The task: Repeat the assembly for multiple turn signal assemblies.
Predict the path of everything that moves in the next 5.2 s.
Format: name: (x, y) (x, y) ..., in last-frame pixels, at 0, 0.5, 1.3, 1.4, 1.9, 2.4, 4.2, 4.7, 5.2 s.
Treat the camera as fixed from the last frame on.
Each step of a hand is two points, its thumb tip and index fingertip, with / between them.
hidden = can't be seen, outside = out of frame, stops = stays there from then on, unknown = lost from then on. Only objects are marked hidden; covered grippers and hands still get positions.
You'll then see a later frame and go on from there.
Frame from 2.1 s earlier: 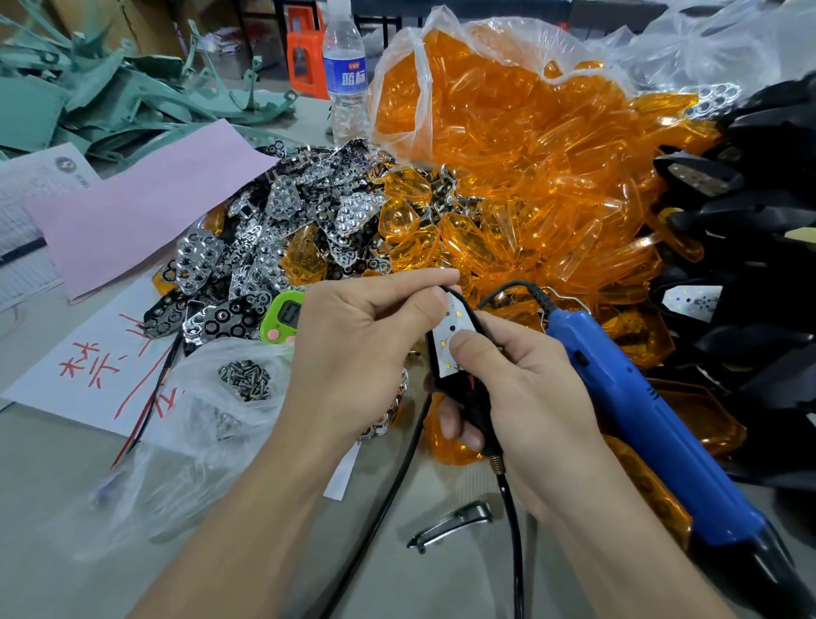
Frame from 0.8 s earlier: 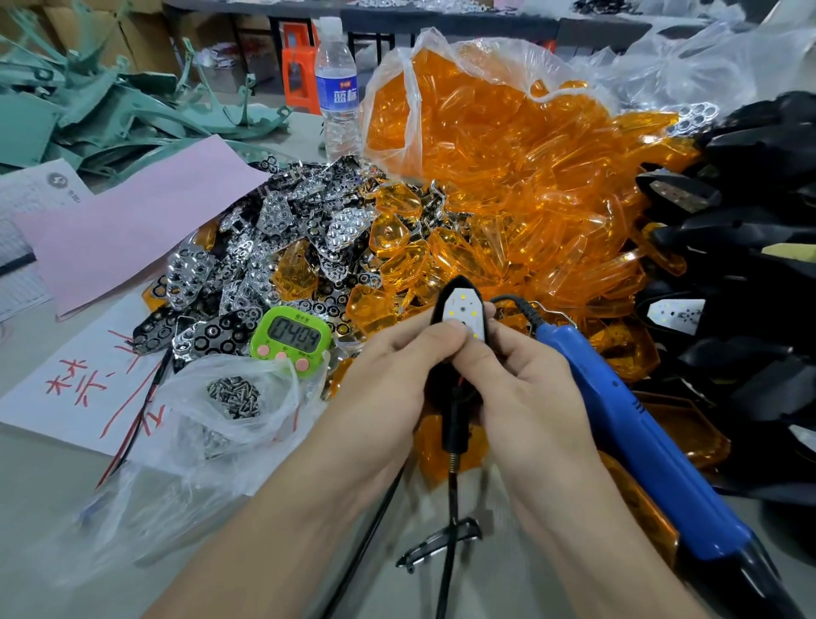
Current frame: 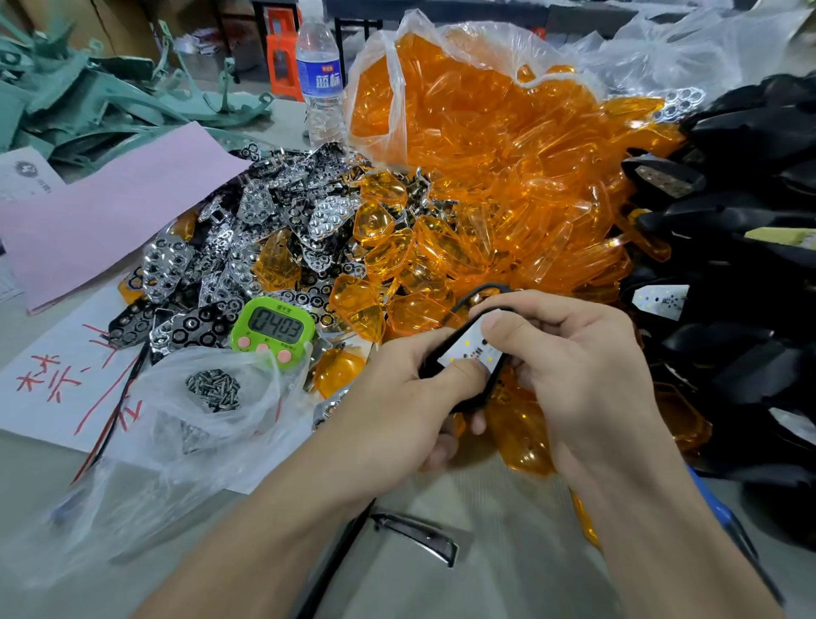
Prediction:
black turn signal housing with LED board and cable: (467, 360) (468, 365) (467, 364) (464, 365) (457, 366) (423, 331) (404, 366) (423, 371) (437, 361)
chrome reflector insert: (330, 406) (330, 406) (330, 406) (330, 406) (330, 406) hidden (424, 346) (437, 330) (442, 330)
left hand: (481, 360)/(491, 381) (488, 353)/(494, 403) (496, 369)/(483, 404) (484, 361)/(481, 400) (470, 364)/(474, 402) (425, 315)/(434, 353) (427, 321)/(456, 340) (460, 347)/(462, 382) (434, 384)/(441, 372)
right hand: (487, 320)/(473, 315) (481, 329)/(472, 323) (479, 336)/(467, 325) (473, 336)/(463, 323) (468, 340)/(454, 329) (470, 294)/(439, 289) (431, 335)/(428, 304) (430, 332)/(450, 271) (431, 320)/(438, 279)

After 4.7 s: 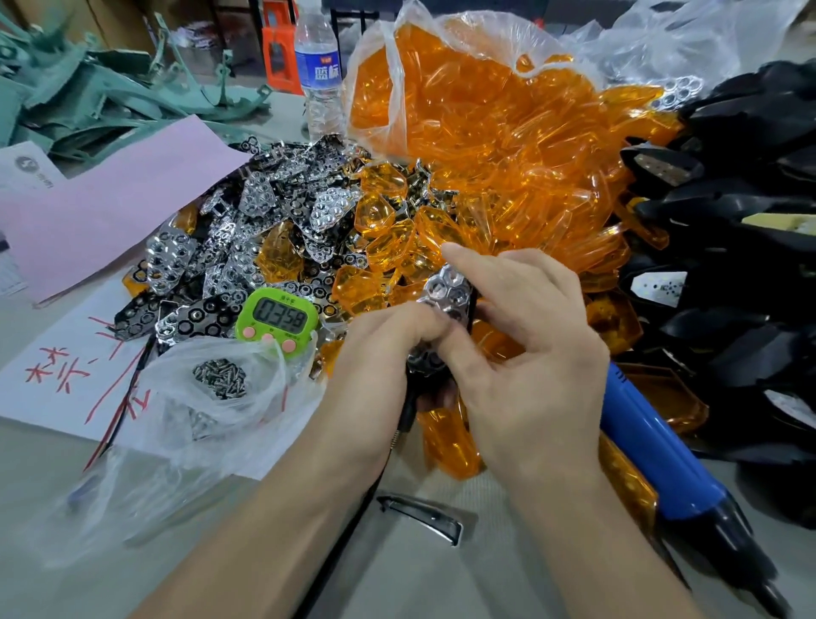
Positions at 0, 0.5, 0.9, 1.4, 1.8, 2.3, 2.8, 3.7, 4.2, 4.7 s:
black turn signal housing with LED board and cable: (426, 357) (439, 348) (445, 353) (459, 356) (448, 340) (451, 344) (449, 342) (450, 349) (404, 331) (408, 310)
chrome reflector insert: (440, 315) (444, 316) (448, 334) (468, 336) (466, 329) (466, 348) (451, 338) (454, 333) (418, 298) (409, 283)
left hand: (463, 333)/(464, 368) (437, 371)/(443, 360) (455, 352)/(444, 363) (480, 344)/(488, 350) (471, 310)/(491, 327) (466, 297)/(495, 327) (488, 341)/(471, 370) (470, 327)/(470, 364) (368, 263)/(448, 288) (385, 261)/(455, 279)
right hand: (432, 320)/(451, 258) (432, 308)/(439, 266) (456, 304)/(455, 284) (494, 298)/(450, 295) (488, 291)/(450, 295) (472, 299)/(450, 303) (461, 303)/(452, 294) (471, 314)/(449, 306) (402, 347)/(428, 265) (428, 312)/(420, 318)

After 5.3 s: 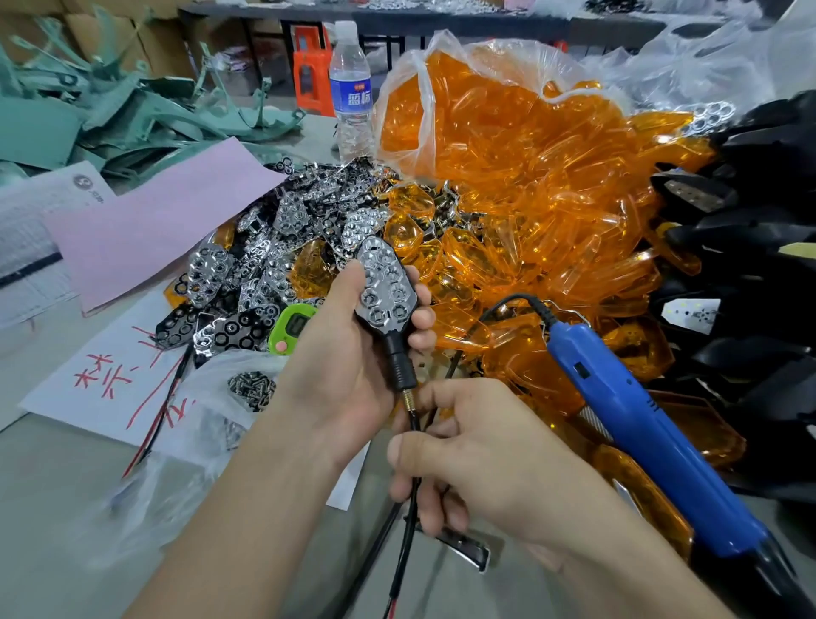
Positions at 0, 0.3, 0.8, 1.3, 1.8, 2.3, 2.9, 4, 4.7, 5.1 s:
black turn signal housing with LED board and cable: (389, 310) (409, 309) (430, 317) (427, 314) (438, 319) (470, 330) (462, 339) (444, 345) (460, 364) (461, 367)
chrome reflector insert: (384, 286) (409, 282) (430, 293) (427, 288) (437, 294) (462, 306) (438, 319) (404, 407) stops
left hand: (364, 261)/(423, 277) (394, 257)/(455, 280) (416, 268)/(477, 284) (406, 264)/(466, 281) (413, 275)/(471, 292) (443, 318)/(462, 242) (458, 324)/(430, 285) (418, 296)/(443, 275) (439, 322)/(473, 298) (438, 326)/(474, 296)
right hand: (393, 452)/(397, 446) (397, 459)/(398, 466) (410, 448)/(403, 439) (410, 444)/(404, 429) (401, 414)/(415, 418) (438, 358)/(431, 374) (434, 362)/(426, 337) (430, 367)/(413, 356) (454, 348)/(430, 337) (450, 353)/(427, 352)

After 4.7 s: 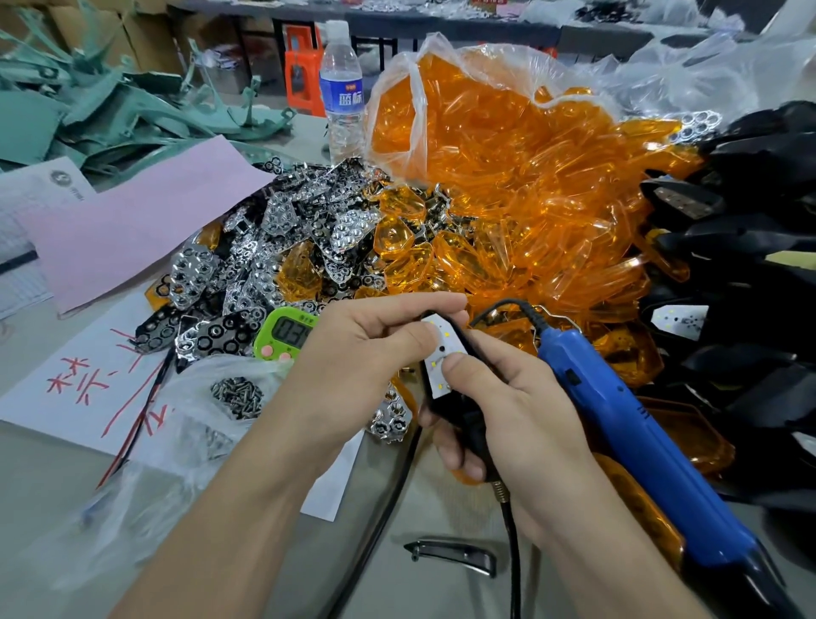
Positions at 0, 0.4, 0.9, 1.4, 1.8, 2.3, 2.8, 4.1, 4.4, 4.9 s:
black turn signal housing with LED board and cable: (450, 370) (452, 373) (462, 359) (465, 355) (484, 349) (479, 349) (478, 352) (461, 362) stops
left hand: (429, 327)/(464, 303) (429, 332)/(465, 301) (441, 316)/(467, 284) (438, 301)/(471, 281) (466, 323)/(486, 270) (452, 335)/(482, 284) (453, 329)/(477, 288) (453, 331)/(478, 355) (451, 328)/(468, 356) (451, 322)/(465, 353)
right hand: (444, 354)/(420, 343) (440, 359)/(417, 358) (463, 347)/(479, 354) (460, 342)/(479, 361) (472, 339)/(485, 348) (469, 349)/(473, 337) (468, 350)/(472, 339) (459, 354)/(470, 354) (458, 358)/(472, 359) (459, 353)/(469, 353)

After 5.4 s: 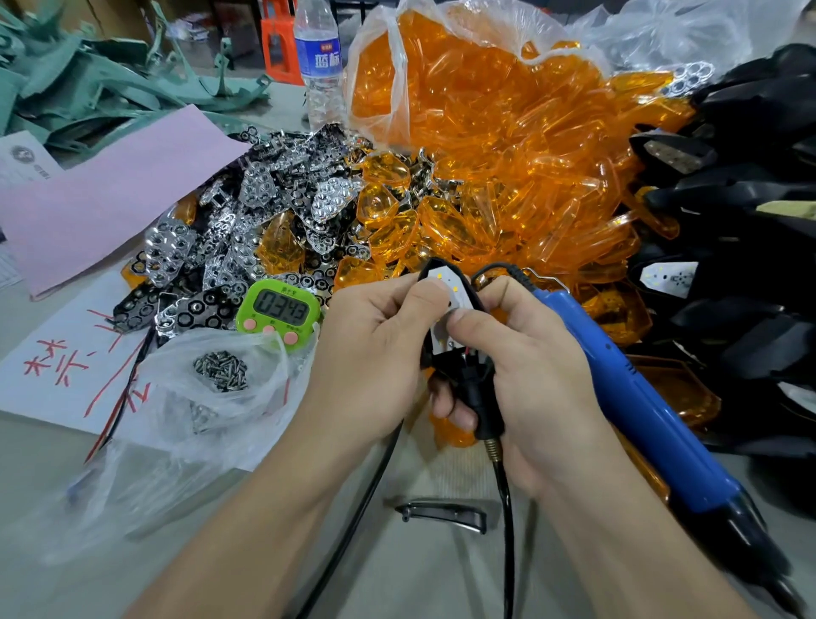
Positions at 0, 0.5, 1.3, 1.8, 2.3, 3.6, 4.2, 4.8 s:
black turn signal housing with LED board and cable: (454, 324) (452, 322) (435, 355) (469, 329) (475, 340) (476, 337) (471, 336) (432, 318)
left hand: (433, 283)/(449, 317) (439, 289)/(459, 308) (431, 308)/(453, 279) (484, 344)/(500, 314) (483, 347)/(490, 367) (487, 337)/(482, 368) (483, 343)/(475, 361) (450, 302)/(463, 336)
right hand: (445, 317)/(461, 323) (446, 322)/(455, 323) (431, 319)/(444, 306) (485, 309)/(496, 291) (496, 299)/(496, 293) (495, 301)/(500, 291) (492, 301)/(495, 293) (450, 290)/(450, 285)

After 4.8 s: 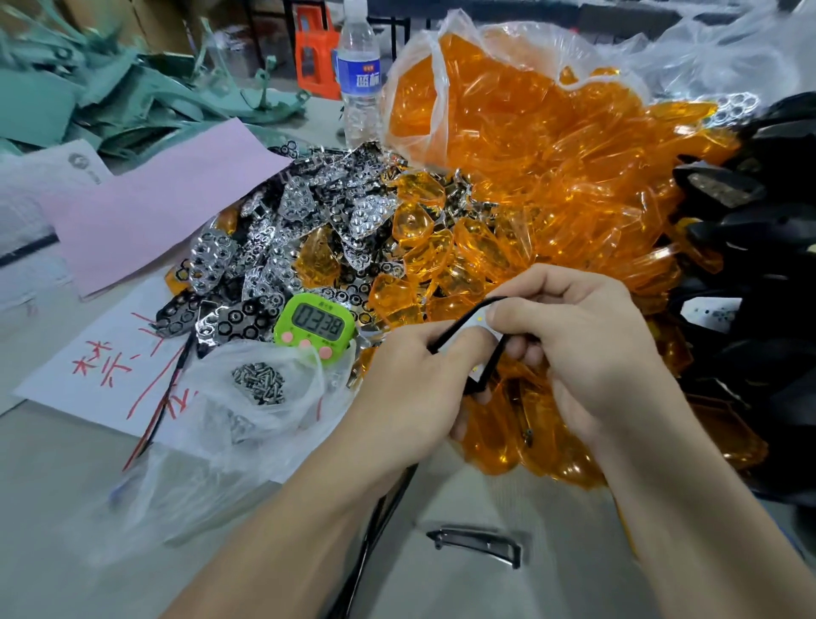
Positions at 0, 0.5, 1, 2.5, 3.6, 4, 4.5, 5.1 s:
black turn signal housing with LED board and cable: (472, 345) (392, 298) (392, 297) (465, 341) (485, 342) (483, 345) (473, 341) (484, 338)
chrome reflector insert: (370, 214) (370, 214) (418, 185) (487, 329) (491, 341) (493, 352) (483, 352) (495, 349)
left hand: (491, 330)/(503, 366) (389, 289)/(396, 323) (389, 291)/(402, 319) (480, 370)/(477, 376) (523, 349)/(526, 350) (525, 353)/(528, 334) (508, 330)/(505, 325) (523, 338)/(502, 334)
right hand: (489, 317)/(491, 313) (403, 190)/(370, 191) (432, 187)/(412, 173) (479, 336)/(515, 320) (524, 313)/(496, 312) (536, 327)/(505, 315) (521, 330)/(488, 309) (538, 303)/(498, 308)

